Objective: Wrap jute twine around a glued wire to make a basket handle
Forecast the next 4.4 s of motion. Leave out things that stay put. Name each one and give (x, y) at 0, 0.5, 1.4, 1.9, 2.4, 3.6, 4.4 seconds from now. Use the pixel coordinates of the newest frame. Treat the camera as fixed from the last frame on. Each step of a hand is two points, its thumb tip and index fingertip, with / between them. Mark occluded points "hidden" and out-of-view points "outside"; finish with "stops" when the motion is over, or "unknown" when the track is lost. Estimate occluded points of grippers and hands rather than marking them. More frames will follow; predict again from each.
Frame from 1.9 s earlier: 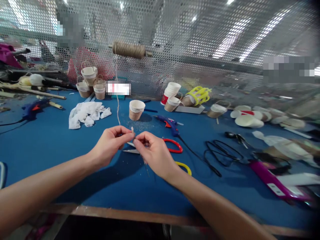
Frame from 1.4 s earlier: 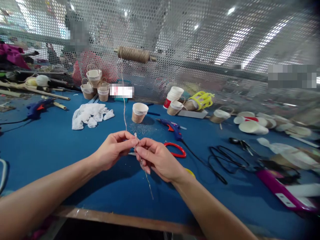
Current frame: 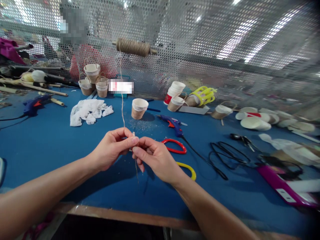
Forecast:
thin twine-wrapped wire: (135, 160) (131, 162) (129, 164) (128, 169) (128, 169) (139, 157) (144, 155)
left hand: (138, 138)/(131, 143) (143, 144)/(134, 149) (144, 147)/(134, 151) (145, 149)/(134, 153) (144, 151)/(134, 154) (137, 138)/(133, 139) (139, 133)/(134, 135)
right hand: (134, 145)/(136, 150) (147, 135)/(139, 136) (144, 139)/(139, 139) (143, 141)/(139, 143) (140, 142)/(140, 146) (135, 144)/(138, 145) (138, 140)/(140, 144)

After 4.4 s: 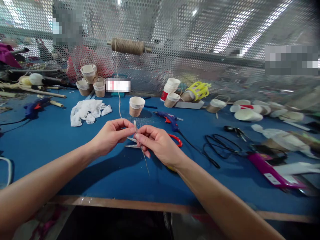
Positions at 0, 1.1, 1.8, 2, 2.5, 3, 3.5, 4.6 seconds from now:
thin twine-wrapped wire: (142, 149) (142, 153) (145, 157) (138, 139) (143, 152) (144, 158) (141, 156) (141, 153)
left hand: (137, 129)/(132, 131) (137, 135)/(133, 138) (138, 136)/(134, 139) (139, 138)/(135, 140) (134, 131)/(129, 134) (136, 135)/(132, 138) stops
right hand: (136, 135)/(137, 139) (136, 133)/(137, 139) (140, 137)/(141, 144) (141, 138)/(142, 144) (141, 131)/(143, 137) (137, 137)/(136, 144) stops

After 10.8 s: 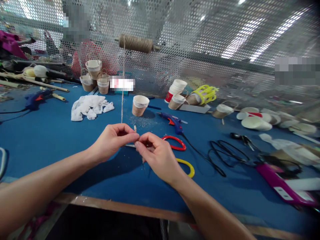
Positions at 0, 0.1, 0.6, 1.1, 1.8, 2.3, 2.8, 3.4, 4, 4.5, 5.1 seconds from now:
thin twine-wrapped wire: (139, 151) (141, 153) (141, 154) (142, 155) (139, 149) (143, 155) (141, 154) (139, 153) (141, 152) (145, 158) (140, 154)

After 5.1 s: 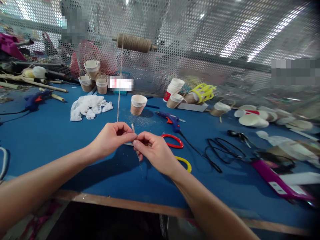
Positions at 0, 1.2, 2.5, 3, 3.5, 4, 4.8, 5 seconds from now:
thin twine-wrapped wire: (138, 151) (132, 155) (129, 161) (131, 160) (124, 170) (123, 157) (119, 154) (118, 154)
strand of jute twine: (118, 107) (119, 108) (119, 110) (119, 108) (121, 110) (115, 109) (113, 106) (112, 105)
left hand: (137, 135)/(131, 137) (141, 145)/(135, 150) (138, 146)/(131, 150) (139, 146)/(133, 152) (136, 154)/(131, 157) (133, 146)/(126, 152) (131, 141)/(125, 147) (131, 141)/(126, 147)
right hand: (133, 141)/(136, 144) (135, 139)/(139, 142) (134, 139)/(138, 144) (135, 138)/(135, 140) (135, 147)/(136, 146) (129, 140)/(135, 145) (126, 137)/(132, 140) (127, 136)/(133, 141)

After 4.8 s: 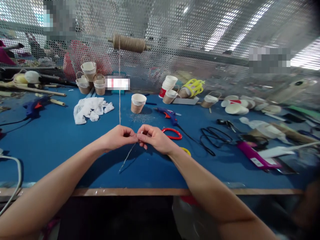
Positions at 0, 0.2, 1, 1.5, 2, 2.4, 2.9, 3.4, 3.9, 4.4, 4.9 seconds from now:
thin twine-wrapped wire: (130, 151) (130, 151) (130, 151) (131, 149) (133, 154) (132, 152) (152, 196) (148, 186) (139, 155) (139, 160) (138, 153)
strand of jute twine: (120, 108) (118, 107) (119, 109) (122, 110) (124, 111) (121, 110) (141, 128) (131, 123) (136, 116) (129, 119) (129, 118)
spool of jute twine: (129, 43) (129, 43) (129, 43) (129, 43) (129, 43) (129, 43) (135, 41) (138, 46) (137, 49) stops
left hand: (140, 138)/(134, 144) (140, 138)/(135, 144) (137, 138)/(137, 141) (142, 139)/(134, 143) (142, 141)/(138, 144) (142, 141)/(136, 144) (166, 179)/(163, 179) (162, 171)/(156, 171) (146, 135)/(139, 140) (148, 142)/(141, 146) (143, 138)/(140, 141)
right hand: (136, 135)/(140, 137) (137, 135)/(141, 138) (140, 132)/(143, 136) (139, 132)/(141, 135) (141, 133)/(144, 137) (138, 134)/(143, 138) (140, 125)/(134, 129) (136, 170)/(134, 176) (150, 128)/(146, 119) (146, 134)/(145, 139) (145, 131)/(146, 135)

